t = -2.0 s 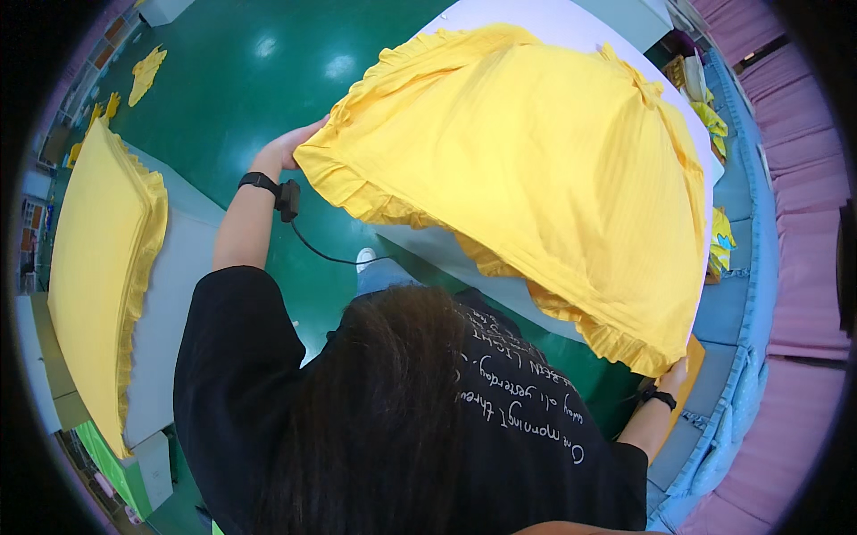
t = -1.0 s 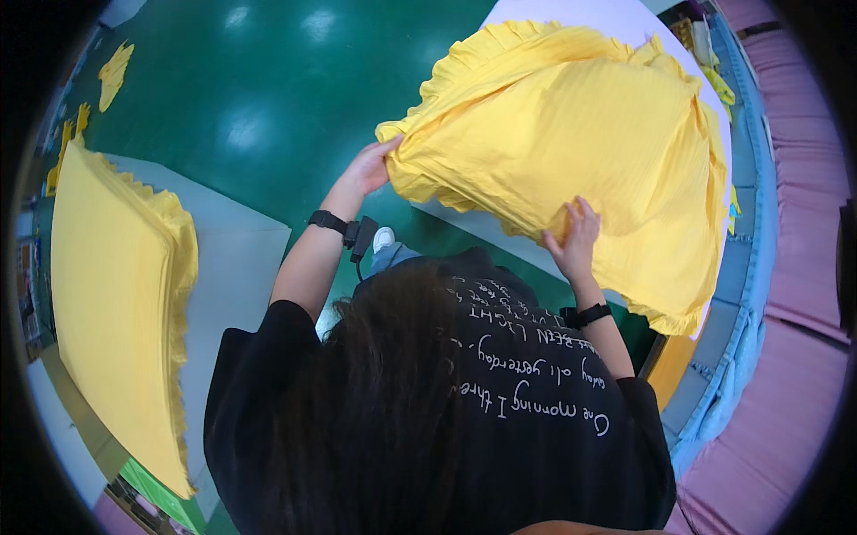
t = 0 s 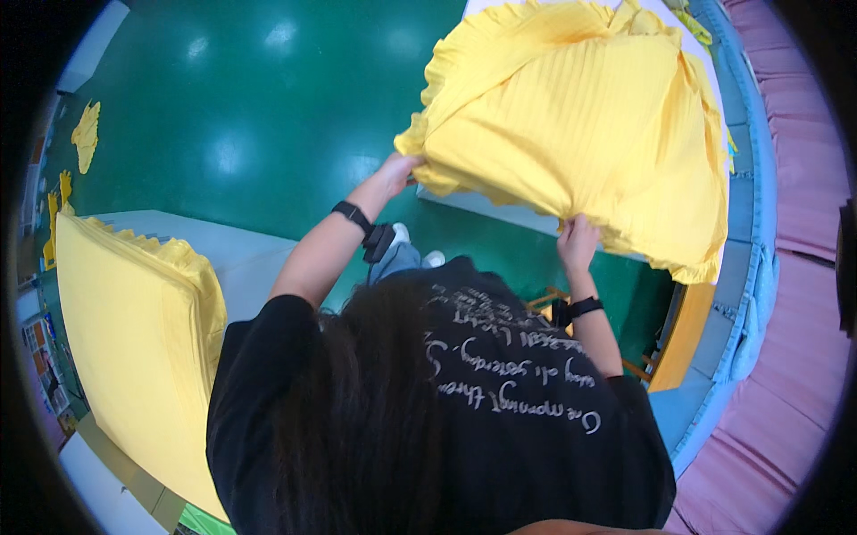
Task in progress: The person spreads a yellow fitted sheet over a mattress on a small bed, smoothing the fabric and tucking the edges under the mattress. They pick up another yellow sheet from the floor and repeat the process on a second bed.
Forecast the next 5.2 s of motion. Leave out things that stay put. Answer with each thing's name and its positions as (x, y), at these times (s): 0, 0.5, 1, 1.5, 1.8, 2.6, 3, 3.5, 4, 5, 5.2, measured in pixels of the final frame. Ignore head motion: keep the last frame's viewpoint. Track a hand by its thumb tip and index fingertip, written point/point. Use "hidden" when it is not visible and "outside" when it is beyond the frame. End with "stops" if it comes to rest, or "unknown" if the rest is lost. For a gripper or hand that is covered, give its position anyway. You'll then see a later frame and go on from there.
yellow ruffled fitted sheet: (589, 127) (590, 104) (595, 82) (611, 52) (606, 47) (608, 41) (620, 75) (625, 64) (615, 14) (574, 20) (577, 13)
left hand: (427, 158)/(426, 151) (323, 143)/(326, 139) (272, 81)/(276, 78) (285, 19)/(287, 19) outside outside (579, 8)/(581, 18) (617, 37)/(610, 35) outside outside outside
right hand: (568, 220)/(572, 222) (510, 148)/(514, 147) (484, 41)/(504, 43) (492, 32)/(518, 34) (502, 38)/(508, 39) (466, 31)/(471, 32) (469, 49)/(470, 43) (458, 36)/(459, 33) (465, 29)/(464, 28) outside outside

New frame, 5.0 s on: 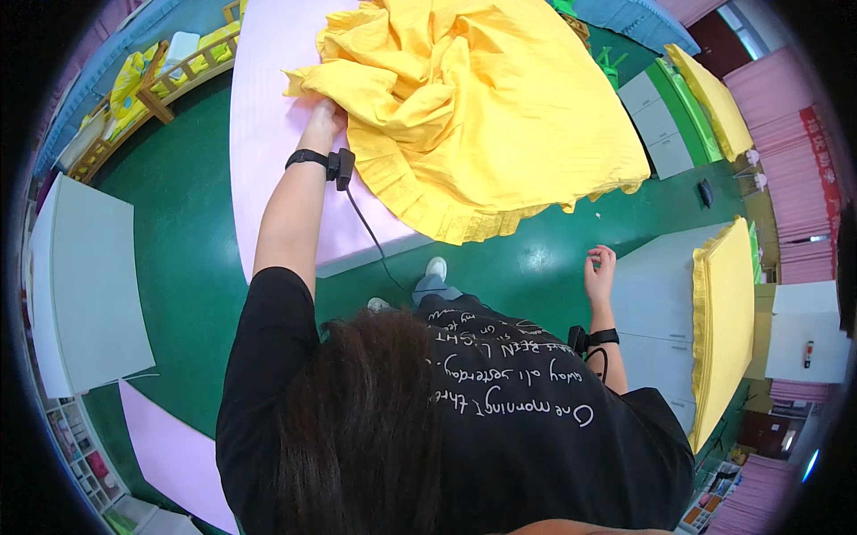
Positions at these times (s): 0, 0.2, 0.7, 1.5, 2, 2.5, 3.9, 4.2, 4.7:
yellow ruffled fitted sheet: (475, 107) (480, 103) (436, 152) (385, 158) (385, 167) (397, 162) (314, 178) (350, 165) (374, 90)
left hand: (334, 85)/(339, 82) (332, 85)/(342, 83) (307, 323)/(302, 315) (245, 251)/(247, 248) (210, 236)/(218, 229) (221, 229)/(229, 226) (222, 140)/(229, 138) (226, 162)/(230, 164) (306, 57)/(316, 64)
right hand: (590, 260)/(590, 254) (592, 266)/(593, 260) (536, 264)/(534, 263) (433, 288)/(431, 287) (337, 275)/(342, 262) (332, 271)/(335, 263) (273, 305)/(293, 293) (303, 316)/(319, 312) (264, 221)/(284, 213)

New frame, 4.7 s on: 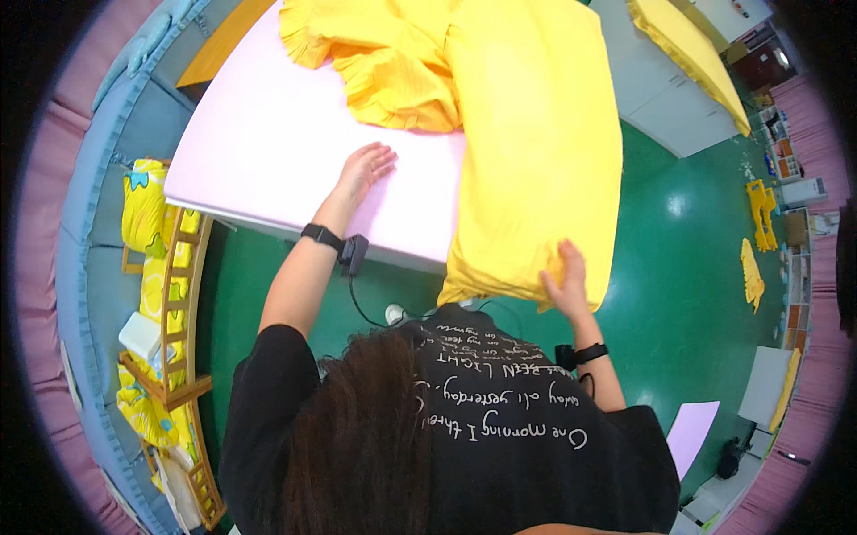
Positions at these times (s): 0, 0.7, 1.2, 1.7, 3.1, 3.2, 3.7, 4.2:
yellow ruffled fitted sheet: (502, 114) (446, 65) (290, 109) (295, 131) (253, 87) (251, 81) (269, 74) (286, 56)
left hand: (382, 147)/(390, 145) (235, 136)/(244, 127) (138, 187)/(146, 179) (166, 199)/(174, 195) (196, 140)/(205, 137) (189, 141)/(201, 140) (189, 157)/(197, 155) (219, 81)/(221, 82)
right hand: (551, 271)/(567, 246) (555, 267)/(565, 253) (473, 230)/(491, 218) (461, 227)/(480, 215) (234, 197)/(240, 178) (234, 198)/(240, 179) (244, 193)/(251, 177) (207, 166)/(219, 155)

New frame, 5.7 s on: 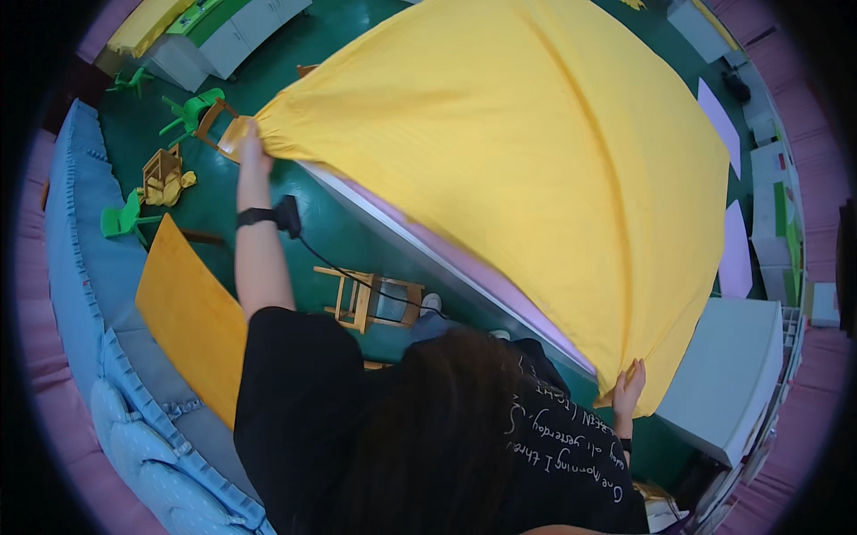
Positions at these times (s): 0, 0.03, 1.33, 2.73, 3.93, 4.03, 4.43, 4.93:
yellow ruffled fitted sheet: (536, 154) (527, 155) (515, 191) (567, 220) (651, 254) (537, 150) stops
left hand: (247, 119)/(257, 115) (236, 122)/(245, 119) (270, 175)/(267, 179) (316, 203)/(315, 199) (651, 357)/(665, 344) (650, 357)/(664, 345) (678, 324)/(687, 311) (671, 317)/(680, 297)
right hand: (624, 374)/(636, 360) (624, 375)/(636, 362) (626, 391)/(641, 381) (612, 400)/(606, 398) (605, 392)/(599, 398) (607, 398)/(602, 402) (648, 417)/(646, 417) (670, 401)/(667, 402)

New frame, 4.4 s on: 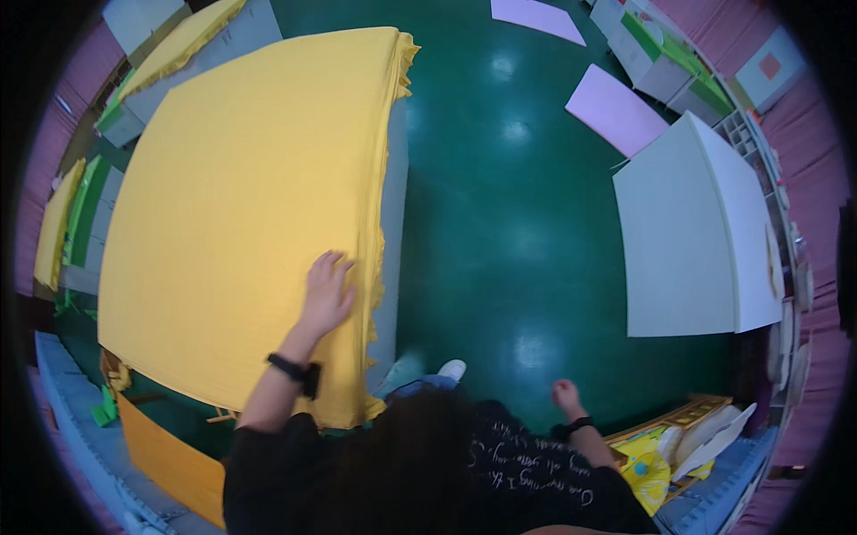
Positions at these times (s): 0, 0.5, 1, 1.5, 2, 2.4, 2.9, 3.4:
yellow ruffled fitted sheet: (254, 214) (254, 214) (254, 214) (254, 214) (312, 56) (322, 52) (312, 61) (293, 53)
left hand: (350, 287)/(349, 262) (363, 279)/(360, 246) (403, 241)/(391, 235) (405, 85)/(403, 78) (396, 45)/(380, 34) (401, 47)/(390, 35) (405, 49)/(395, 35) (393, 42)/(386, 41)
right hand: (554, 383)/(553, 383) (594, 338)/(592, 341) (561, 202)/(562, 206) (460, 78)/(461, 84) (396, 53)/(397, 60) (403, 61)/(409, 67) (393, 74)/(395, 82) (412, 50)/(417, 51)

